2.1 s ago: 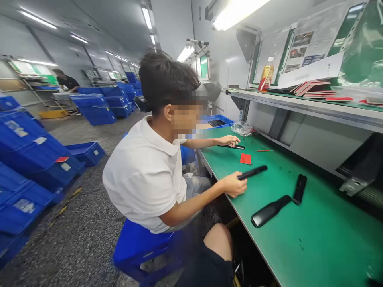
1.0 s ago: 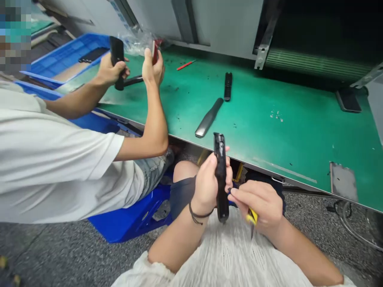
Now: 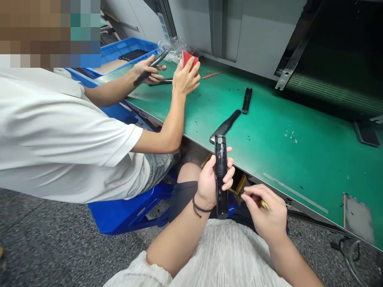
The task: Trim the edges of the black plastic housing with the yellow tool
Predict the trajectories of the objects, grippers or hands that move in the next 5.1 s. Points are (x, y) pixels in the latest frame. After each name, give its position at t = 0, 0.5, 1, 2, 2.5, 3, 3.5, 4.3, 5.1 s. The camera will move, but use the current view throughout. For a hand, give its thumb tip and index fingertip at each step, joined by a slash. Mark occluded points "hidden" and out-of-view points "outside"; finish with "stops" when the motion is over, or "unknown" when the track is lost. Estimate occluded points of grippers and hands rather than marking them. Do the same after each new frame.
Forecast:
black plastic housing, shorter: (221, 176) (228, 187) (236, 202) (236, 190) (237, 187) (227, 173) (211, 167) (213, 186) (228, 209)
yellow trimming knife: (263, 204) (269, 172) (270, 175) (271, 185) (268, 194) (259, 205) (255, 208) (248, 211) (254, 206)
left hand: (218, 153)/(231, 149) (231, 165)/(236, 158) (244, 179)/(249, 165) (238, 166)/(243, 156) (238, 163)/(243, 153) (223, 151)/(228, 143) (204, 149)/(207, 152) (208, 175)/(180, 151) (226, 195)/(224, 207)
right hand: (245, 197)/(244, 198) (265, 174)/(259, 172) (252, 176)/(267, 168) (232, 200)/(249, 193) (234, 203)/(248, 198) (223, 228)/(242, 216) (250, 197)/(243, 184) (231, 215)/(234, 216) (222, 227)/(235, 216)

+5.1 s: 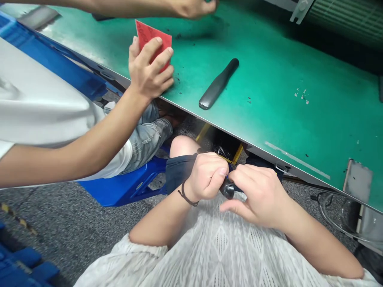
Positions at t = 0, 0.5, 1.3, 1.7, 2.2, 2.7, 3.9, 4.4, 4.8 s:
black plastic housing, shorter: (226, 184) (226, 179) (231, 187) (232, 186) (230, 181) (227, 172) (206, 153) (211, 154) (235, 175)
yellow trimming knife: (258, 180) (263, 176) (263, 159) (286, 159) (271, 166) (260, 178) (255, 181) (237, 178) (250, 180)
left hand: (224, 169)/(221, 182) (221, 159)/(221, 178) (236, 164)/(237, 181) (235, 162)/(240, 177) (233, 150)/(236, 168) (222, 138)/(230, 157) (186, 129)/(197, 135) (192, 134)/(202, 138) (231, 163)/(232, 162)
right hand: (219, 206)/(235, 190) (220, 194)/(239, 186) (242, 173)/(252, 164) (239, 167)/(258, 169) (230, 177)/(247, 174) (223, 187)/(238, 183) (225, 185)/(237, 184) (226, 182)/(227, 169) (236, 181)/(238, 178)

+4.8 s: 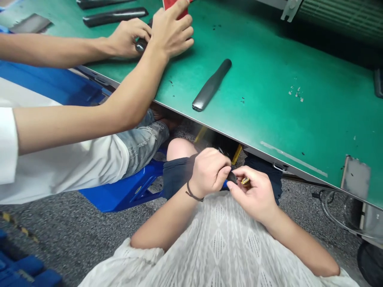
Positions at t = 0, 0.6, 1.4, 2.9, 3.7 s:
black plastic housing, shorter: (230, 176) (210, 165) hidden (222, 194) (228, 177)
yellow trimming knife: (245, 182) hidden hidden (277, 162) (291, 134)
left hand: (225, 165)/(227, 164) (225, 167)/(219, 175) (230, 157)/(223, 175) (235, 161)/(232, 183) (241, 138)/(238, 160)
right hand: (231, 183)/(232, 180) (223, 193)/(239, 187) (242, 173)/(244, 174) (237, 170)/(256, 175) (271, 134)/(275, 125)

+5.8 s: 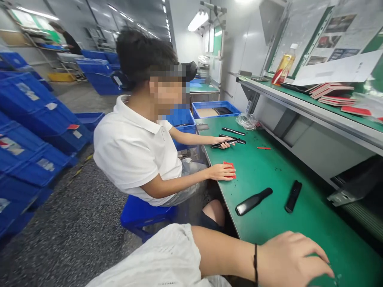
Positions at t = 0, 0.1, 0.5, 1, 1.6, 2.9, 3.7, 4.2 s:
black plastic housing, longer: hidden hidden outside (294, 284) (289, 245) (271, 232) (243, 219) (262, 260)
left hand: outside/(331, 284) outside (311, 267)/outside (304, 261)/(321, 279) (291, 230)/(303, 235) (267, 208)/(279, 217) (250, 205)/(245, 210) (270, 240)/(269, 252)

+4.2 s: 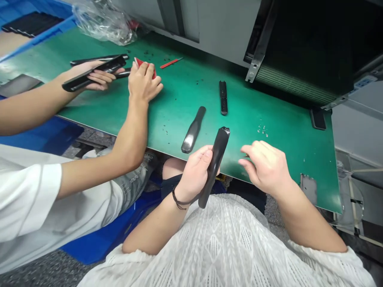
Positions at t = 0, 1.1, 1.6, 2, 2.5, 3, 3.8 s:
black plastic housing, longer: (214, 167) (227, 171) (224, 163) (224, 156) (223, 148) (212, 140) (208, 142)
yellow trimming knife: hidden (272, 147) (254, 161) (253, 163) (250, 171) (256, 172) (241, 177)
left hand: (211, 148)/(218, 155) (226, 150)/(231, 161) (221, 136)/(221, 155) (220, 129)/(222, 149) (215, 118)/(226, 133) (195, 112)/(210, 123) (192, 124)/(204, 129)
right hand: (240, 160)/(241, 156) (230, 160)/(253, 156) (218, 177)/(236, 169) (219, 176)/(236, 173) (219, 188)/(234, 182) (219, 184)/(237, 185) (228, 183)/(230, 175)

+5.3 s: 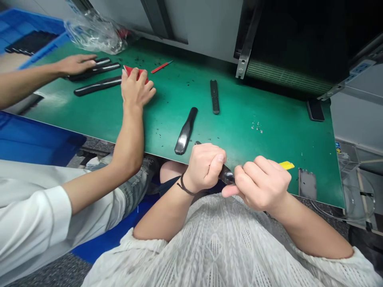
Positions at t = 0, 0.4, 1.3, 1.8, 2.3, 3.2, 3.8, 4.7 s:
black plastic housing, longer: (220, 168) (219, 164) (217, 183) (212, 180) (213, 181) (213, 179) (209, 169) (210, 164)
yellow trimming knife: (269, 169) (260, 157) (272, 148) (253, 151) (239, 145) (254, 148) (245, 161) (247, 163)
left hand: (223, 155)/(220, 171) (221, 147)/(222, 167) (223, 149)/(226, 168) (213, 136)/(221, 156) (214, 135)/(226, 152) (214, 133)/(222, 155) (201, 123)/(214, 145) (199, 116)/(213, 140)
right hand: (218, 193)/(238, 179) (245, 165)/(246, 155) (226, 160)/(243, 157) (239, 164)/(244, 157) (241, 145)/(234, 145) (216, 161)/(234, 154) (207, 176)/(227, 170) (210, 179)/(231, 174)

